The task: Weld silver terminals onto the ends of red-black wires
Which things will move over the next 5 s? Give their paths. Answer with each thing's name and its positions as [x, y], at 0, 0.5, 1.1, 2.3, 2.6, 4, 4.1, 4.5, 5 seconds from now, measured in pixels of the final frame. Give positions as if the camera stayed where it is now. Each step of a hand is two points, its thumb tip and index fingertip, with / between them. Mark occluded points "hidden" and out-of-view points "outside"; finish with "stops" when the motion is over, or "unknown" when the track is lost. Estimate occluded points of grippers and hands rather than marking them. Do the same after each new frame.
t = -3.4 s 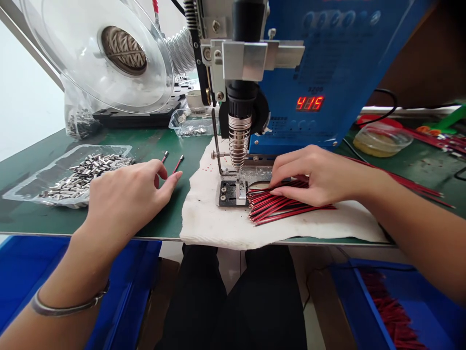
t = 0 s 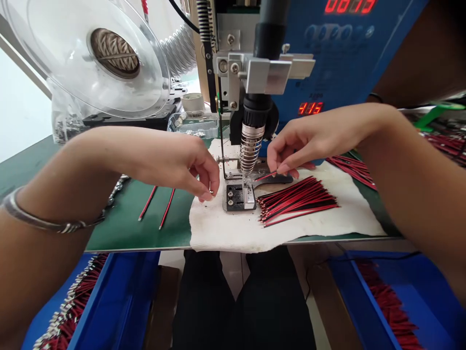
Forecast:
red-black wire: [280, 172] [280, 180] [275, 180] [276, 179] [276, 177] [272, 180] stops
silver terminal: [211, 192] [228, 199] [238, 184] [243, 181] stops
left hand: [209, 193]/[208, 197] [226, 203]/[222, 203] [237, 189]/[220, 200] [243, 181]/[231, 195] [242, 181]/[230, 195] stops
right hand: [276, 174]/[284, 178] [278, 182]/[286, 188] [273, 182]/[271, 187] [265, 182]/[272, 188] [265, 183]/[272, 188] [258, 184]/[269, 191] stops

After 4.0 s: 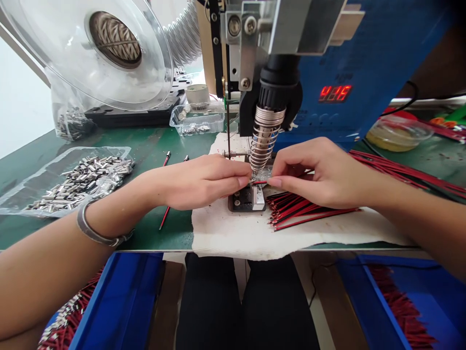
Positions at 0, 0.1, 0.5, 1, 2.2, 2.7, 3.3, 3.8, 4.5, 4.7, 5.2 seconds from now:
left hand: [249, 181]/[230, 196] [250, 182]/[231, 195] [252, 179]/[232, 196] [251, 179]/[232, 196] [247, 181]/[242, 195] [250, 181]/[240, 196] [251, 184]/[232, 197] [251, 183]/[230, 198] [252, 189]/[230, 201] [252, 188]/[230, 203] [247, 177]/[201, 182]
right hand: [268, 183]/[281, 192] [267, 185]/[282, 192] [266, 186]/[281, 188] [266, 185]/[279, 190] [268, 181]/[279, 191] [267, 181]/[279, 191] [270, 181]/[280, 190] [273, 185]/[276, 190] [276, 184]/[270, 193] [275, 184]/[272, 193] [278, 183]/[274, 191]

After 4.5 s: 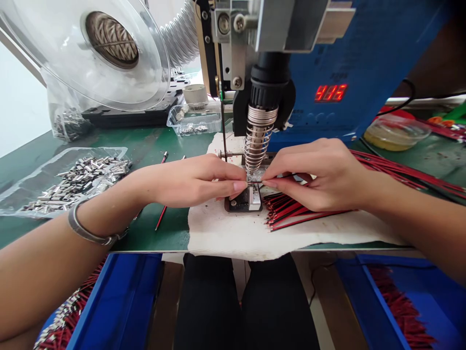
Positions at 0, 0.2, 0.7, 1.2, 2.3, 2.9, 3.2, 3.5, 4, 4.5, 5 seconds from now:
red-black wire: [284, 178] [284, 178] [285, 179] [285, 179] [286, 180] [287, 181] [286, 181] [285, 178] [279, 211] [165, 188] [157, 193]
silver terminal: [249, 184] [249, 184] [247, 184] [247, 185] [246, 184] [246, 184] [247, 184] [247, 181] [243, 200] [171, 135] [166, 156]
red-black wire with silver terminal: [164, 158] [164, 158] [164, 158] [164, 158] [164, 158] [164, 158] [164, 158] [164, 158] [164, 158] [164, 158] [147, 211]
red-black wire with silver terminal: [162, 215] [162, 215] [162, 215] [162, 215] [162, 215] [162, 215] [162, 215] [162, 215] [162, 215] [162, 215] [167, 193]
left hand: [248, 189]/[226, 202] [248, 188]/[226, 203] [243, 177]/[197, 183] [234, 155]/[204, 163] [234, 157]/[207, 165] [234, 158]/[204, 163] [233, 157]/[205, 164] [233, 158]/[204, 167] [306, 249]/[294, 267] [180, 168]/[154, 200] [175, 174]/[154, 195]
right hand: [271, 184]/[266, 193] [271, 184]/[268, 193] [274, 183]/[270, 191] [273, 182]/[269, 189] [274, 183]/[270, 190] [273, 184]/[270, 190] [274, 183]/[273, 191] [275, 181]/[273, 186] [281, 221]/[299, 235] [294, 176]/[283, 191] [287, 182]/[282, 195]

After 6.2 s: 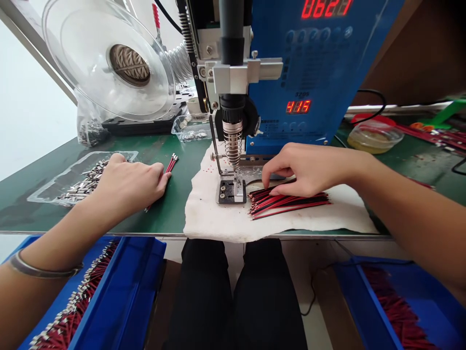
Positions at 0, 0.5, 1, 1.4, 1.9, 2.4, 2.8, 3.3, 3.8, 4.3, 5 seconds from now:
red-black wire: [167, 169] [156, 193] stops
red-black wire: hidden hidden hidden [275, 186] [275, 182] [272, 179] [268, 181] [266, 182] [269, 185] stops
silver terminal: hidden hidden hidden [116, 172] [110, 161] [204, 178] [214, 181] [221, 177] [231, 174] stops
red-black wire with silver terminal: [170, 168] [161, 183] [161, 183] [161, 183] [161, 183] hidden hidden hidden hidden hidden hidden
red-black wire with silver terminal: [172, 169] [163, 184] [163, 184] [163, 184] [163, 184] hidden hidden hidden hidden hidden hidden
left hand: [168, 175]/[150, 187] [131, 155]/[116, 164] unknown
right hand: [273, 191]/[270, 191] [275, 190]/[273, 195] [272, 187]/[270, 194] [271, 185]/[269, 191] [271, 183]/[267, 189] [270, 182]/[265, 188] [266, 182]/[257, 188] [264, 183]/[257, 191] [258, 189]/[256, 193] [257, 187]/[257, 193] [262, 189]/[262, 196]

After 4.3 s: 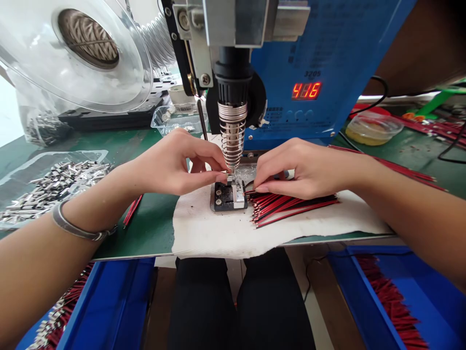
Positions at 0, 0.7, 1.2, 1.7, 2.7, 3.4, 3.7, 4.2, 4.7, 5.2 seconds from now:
red-black wire: [275, 189] [277, 186] [273, 171] [272, 169] [262, 169] [263, 170] [264, 171] [264, 170] [266, 168] [265, 165]
silver terminal: [229, 176] [229, 177] [228, 175] [228, 173] [219, 173] [221, 174] [220, 175] [219, 175] [218, 173] [216, 178]
left hand: [226, 178]/[228, 181] [224, 179]/[227, 182] [223, 178]/[226, 180] [220, 178]/[224, 182] [213, 177]/[207, 186] [214, 178]/[210, 186] [212, 178]/[209, 186] [211, 180]/[208, 187] [210, 179]/[210, 187] [206, 181]/[217, 186]
right hand: [261, 190]/[260, 197] [267, 192]/[266, 201] [258, 175]/[255, 181] [257, 172]/[254, 177] [248, 169]/[242, 173] [248, 169]/[243, 174] [248, 169]/[243, 174] [251, 169]/[245, 174] [253, 166]/[248, 172] [255, 165]/[249, 171]

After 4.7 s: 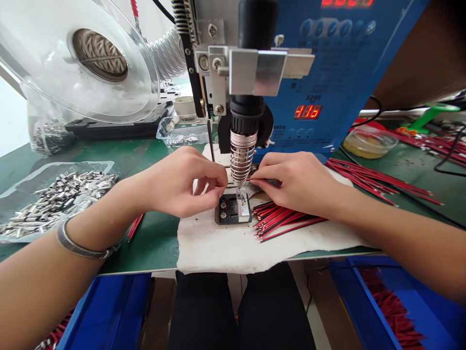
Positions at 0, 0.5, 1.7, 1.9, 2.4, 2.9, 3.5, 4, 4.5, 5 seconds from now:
silver terminal: [224, 188] [223, 192] [224, 199] [224, 195] [233, 190] [235, 194] stops
left hand: [217, 194]/[216, 201] [213, 195]/[224, 200] [222, 205]/[220, 206] [223, 203]/[220, 207] [233, 197]/[219, 217] [235, 197]/[223, 212] [234, 194]/[226, 207] [231, 197]/[226, 210] [236, 196]/[226, 211] [237, 198]/[226, 211]
right hand: [257, 179]/[252, 184] [260, 180]/[253, 185] [263, 182]/[258, 187] [263, 182]/[258, 189] [263, 187]/[258, 192] [258, 195]/[255, 200] [252, 195]/[254, 197] [250, 193]/[257, 199] [250, 193]/[256, 199] [249, 193]/[254, 201]

